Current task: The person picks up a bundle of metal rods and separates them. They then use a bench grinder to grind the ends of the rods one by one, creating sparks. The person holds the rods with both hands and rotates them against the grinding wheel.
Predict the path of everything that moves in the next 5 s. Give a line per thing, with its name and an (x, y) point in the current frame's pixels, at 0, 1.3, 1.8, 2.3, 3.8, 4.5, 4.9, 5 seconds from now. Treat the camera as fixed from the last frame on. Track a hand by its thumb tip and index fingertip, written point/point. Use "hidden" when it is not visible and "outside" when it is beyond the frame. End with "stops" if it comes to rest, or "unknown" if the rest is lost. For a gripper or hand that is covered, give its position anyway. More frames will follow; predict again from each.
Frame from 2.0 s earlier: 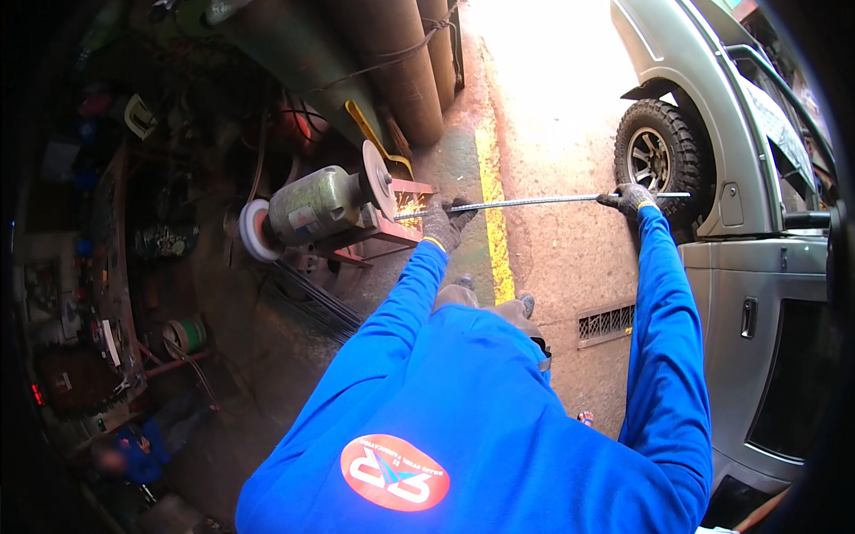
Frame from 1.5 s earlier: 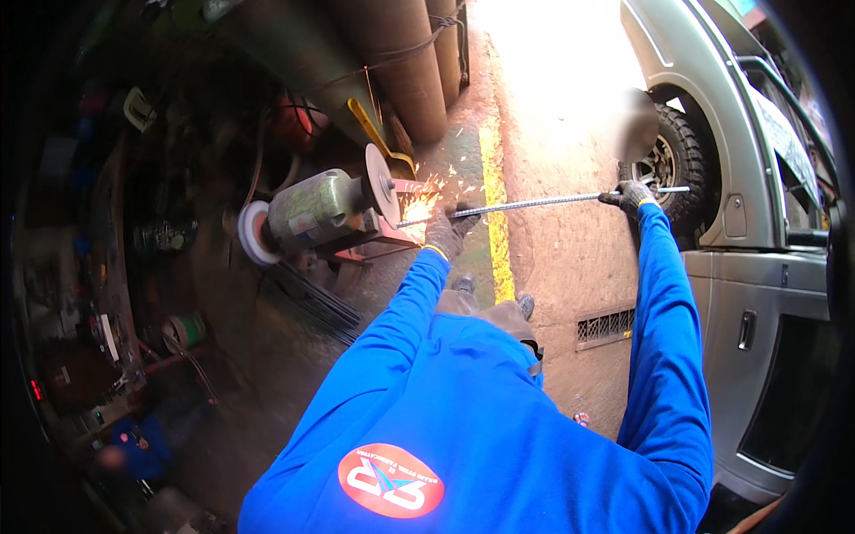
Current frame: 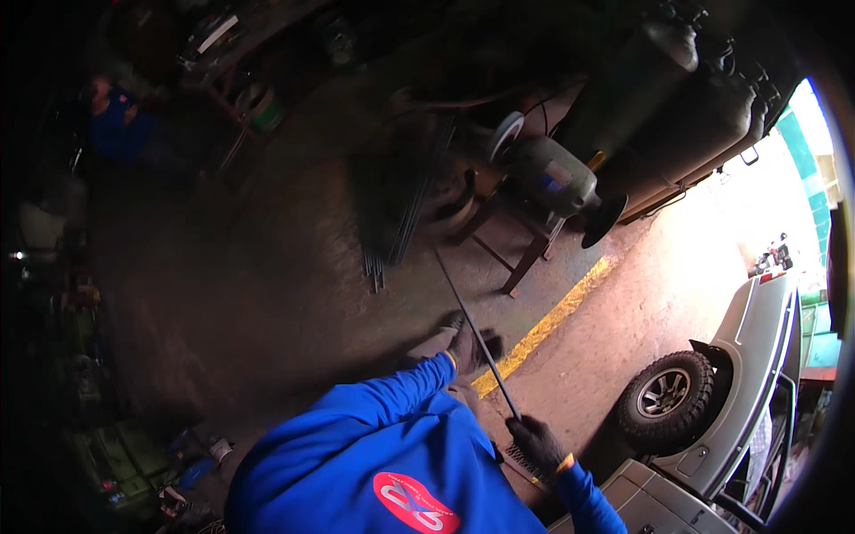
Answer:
ribbed steel rod: (476, 334) (345, 207) (343, 196) (348, 205) hidden hidden hidden hidden
ribbed steel rod: hidden hidden hidden hidden (439, 230) (459, 266) (573, 351) (578, 358)
left hand: (473, 314)/(488, 326) (285, 426)/(289, 431) (268, 413)/(273, 417) (264, 408)/(269, 412) (288, 288)/(290, 297) (471, 299)/(472, 294) (621, 333)/(616, 343) (631, 307)/(630, 326)
right hand: (515, 431)/(509, 429) (342, 242)/(345, 225) (337, 223)/(342, 203) (340, 232)/(356, 232) (413, 231)/(416, 230) (467, 321)/(500, 266) (505, 413)/(498, 424) (506, 435)/(496, 440)

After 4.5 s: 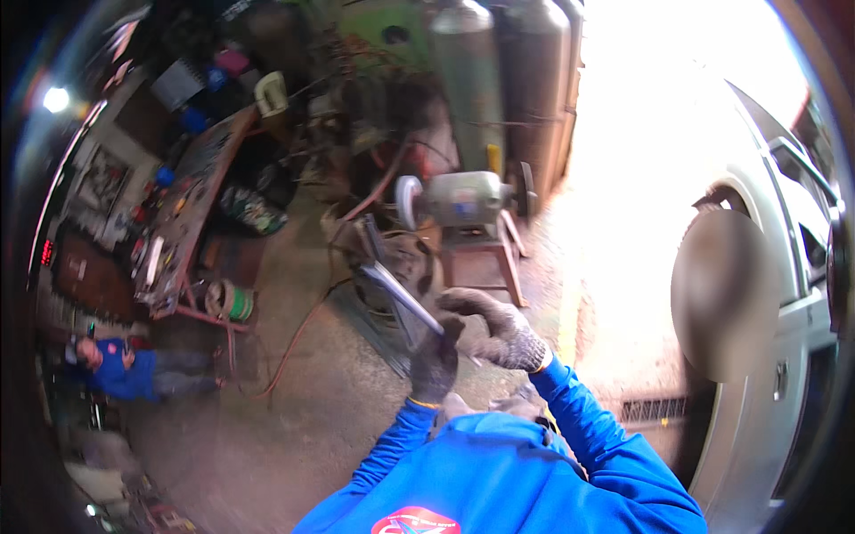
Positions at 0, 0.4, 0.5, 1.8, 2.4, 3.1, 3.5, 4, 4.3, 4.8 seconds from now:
ribbed steel rod: (430, 322) (577, 311) (587, 312) (610, 330) (627, 330) (634, 331) stops
left hand: (460, 337)/(460, 333) (588, 269)/(594, 279) (584, 244)/(597, 257) (537, 243)/(548, 254) (535, 238)/(545, 247) (544, 237)/(543, 249) (543, 239)/(543, 249) (536, 234)/(543, 246) stops
right hand: (456, 354)/(452, 301) (571, 396)/(575, 409) (586, 412)/(584, 422) (669, 402)/(658, 417) (684, 380)/(679, 390) (687, 375)/(687, 380) (687, 377)/(687, 381) (691, 371)/(691, 374) (691, 373)/(693, 373) (692, 382)/(695, 374)

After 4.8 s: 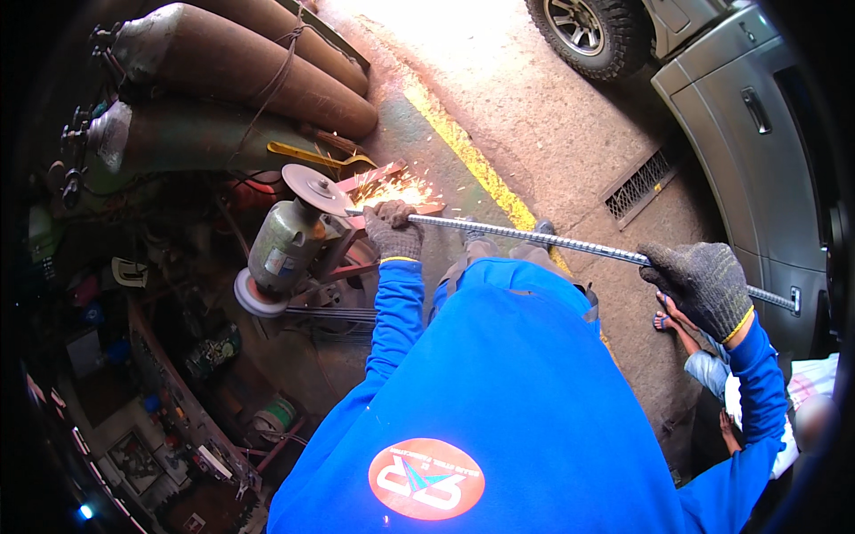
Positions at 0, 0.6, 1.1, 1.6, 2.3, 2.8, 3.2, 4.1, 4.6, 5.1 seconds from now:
ribbed steel rod: (550, 239) (553, 231) (552, 226) (551, 223) (555, 224) (557, 223) (558, 227) (534, 224) (536, 213) (538, 208)
left hand: (362, 206)/(377, 216) (361, 205)/(376, 215) (363, 201)/(375, 215) (367, 197)/(375, 214) (367, 196)/(374, 214) (366, 195)/(371, 214) (365, 194)/(371, 216) (384, 190)/(391, 211) (378, 188)/(382, 209) (375, 188)/(379, 208)
right hand: (658, 281)/(658, 264) (658, 265)/(658, 239) (665, 256)/(659, 229) (671, 253)/(659, 223) (685, 252)/(668, 227) (690, 257)/(664, 219) (689, 252)/(672, 220) (652, 243)/(651, 260) (646, 235)/(649, 229) (650, 236)/(653, 213)

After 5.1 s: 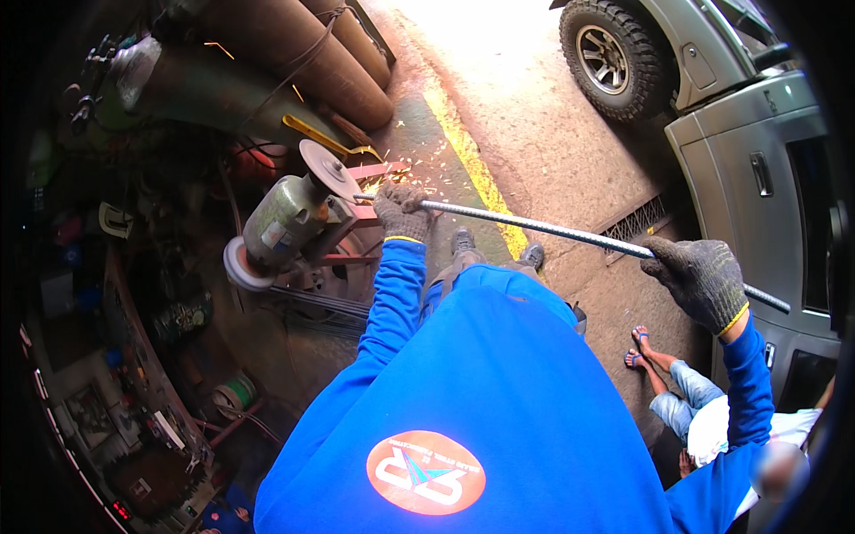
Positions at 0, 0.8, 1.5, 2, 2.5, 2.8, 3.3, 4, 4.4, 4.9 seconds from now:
ribbed steel rod: (548, 228) (560, 230) (573, 243) (559, 211) (524, 139) (498, 131) (486, 130) stops
left hand: (388, 181)/(388, 201) (380, 180)/(381, 202) (568, 201)/(578, 221) (538, 164)/(551, 180) (434, 161)/(448, 164) (418, 164)/(429, 166) (402, 167)/(413, 170) stops
right hand: (649, 270)/(655, 250) (676, 265)/(661, 236) (589, 283)/(592, 273) (596, 270)/(597, 265) (595, 103)/(617, 107) (561, 91)/(587, 90) (547, 92)/(575, 92) stops

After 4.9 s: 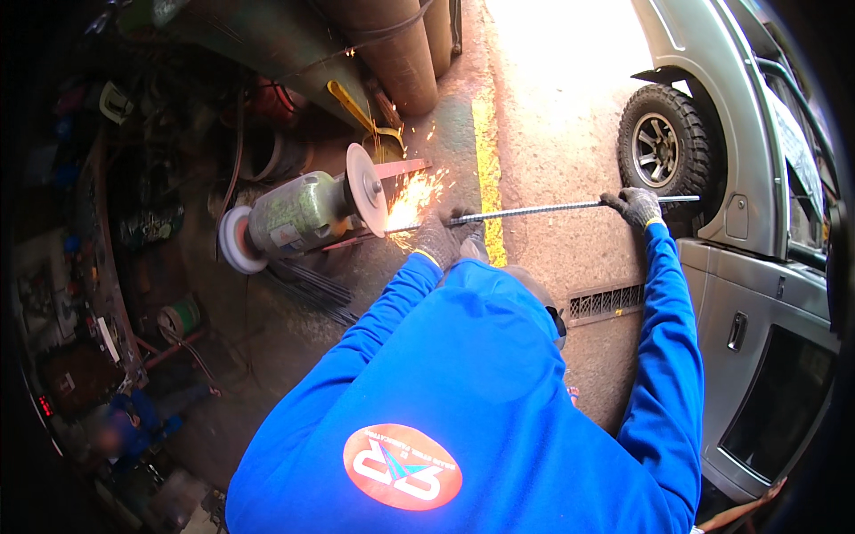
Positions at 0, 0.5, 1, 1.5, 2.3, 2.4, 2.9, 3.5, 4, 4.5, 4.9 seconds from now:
ribbed steel rod: (534, 210) (535, 209) (531, 221) (582, 288) (550, 322) (529, 319) (516, 348) (516, 359) (541, 369) (587, 337) (589, 357)
left hand: (442, 205)/(447, 217) (441, 207)/(452, 211) (464, 207)/(472, 211) (613, 316)/(611, 306) (561, 292)/(547, 306) (495, 249)/(496, 270) (425, 225)/(431, 237) (417, 225)/(424, 238) (437, 247)/(435, 265) (585, 405)/(603, 368) (524, 325)/(519, 320)
right hand: (602, 199)/(625, 206) (603, 199)/(624, 208) (597, 237)/(615, 238) (568, 302)/(574, 304) (564, 363)/(562, 362) (571, 377)/(564, 377) (564, 413)/(560, 401) (557, 425)/(564, 406) (584, 407)/(594, 393) (546, 332)/(551, 322) (585, 343)/(563, 334)

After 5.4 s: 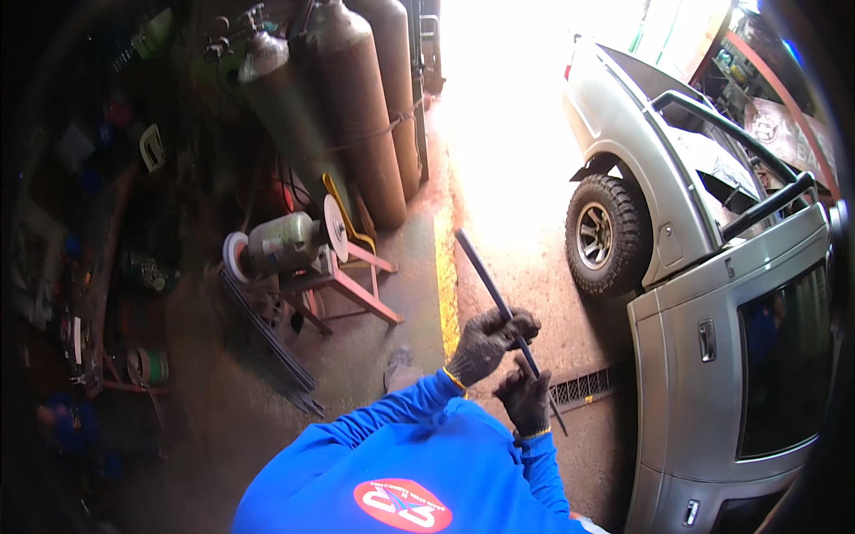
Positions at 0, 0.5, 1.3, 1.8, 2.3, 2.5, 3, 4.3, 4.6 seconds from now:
ribbed steel rod: (524, 347) (505, 316) (439, 362) (429, 361) (434, 358) (438, 354) (448, 352) stops
left hand: (521, 323)/(529, 317) (527, 297)/(522, 294) (376, 267)/(389, 276) (365, 273)/(375, 282) (369, 268)/(368, 284) (367, 265)/(367, 281) (365, 262)/(362, 278) (382, 266)/(376, 282) (376, 267)/(369, 283)
right hand: (553, 373)/(517, 361) (500, 390)/(525, 363) (515, 451)/(503, 462) (505, 446)/(499, 446) (510, 441)/(518, 434) (513, 431)/(519, 421) (527, 423)/(535, 403) (534, 421)/(525, 433) (529, 413)/(523, 421)

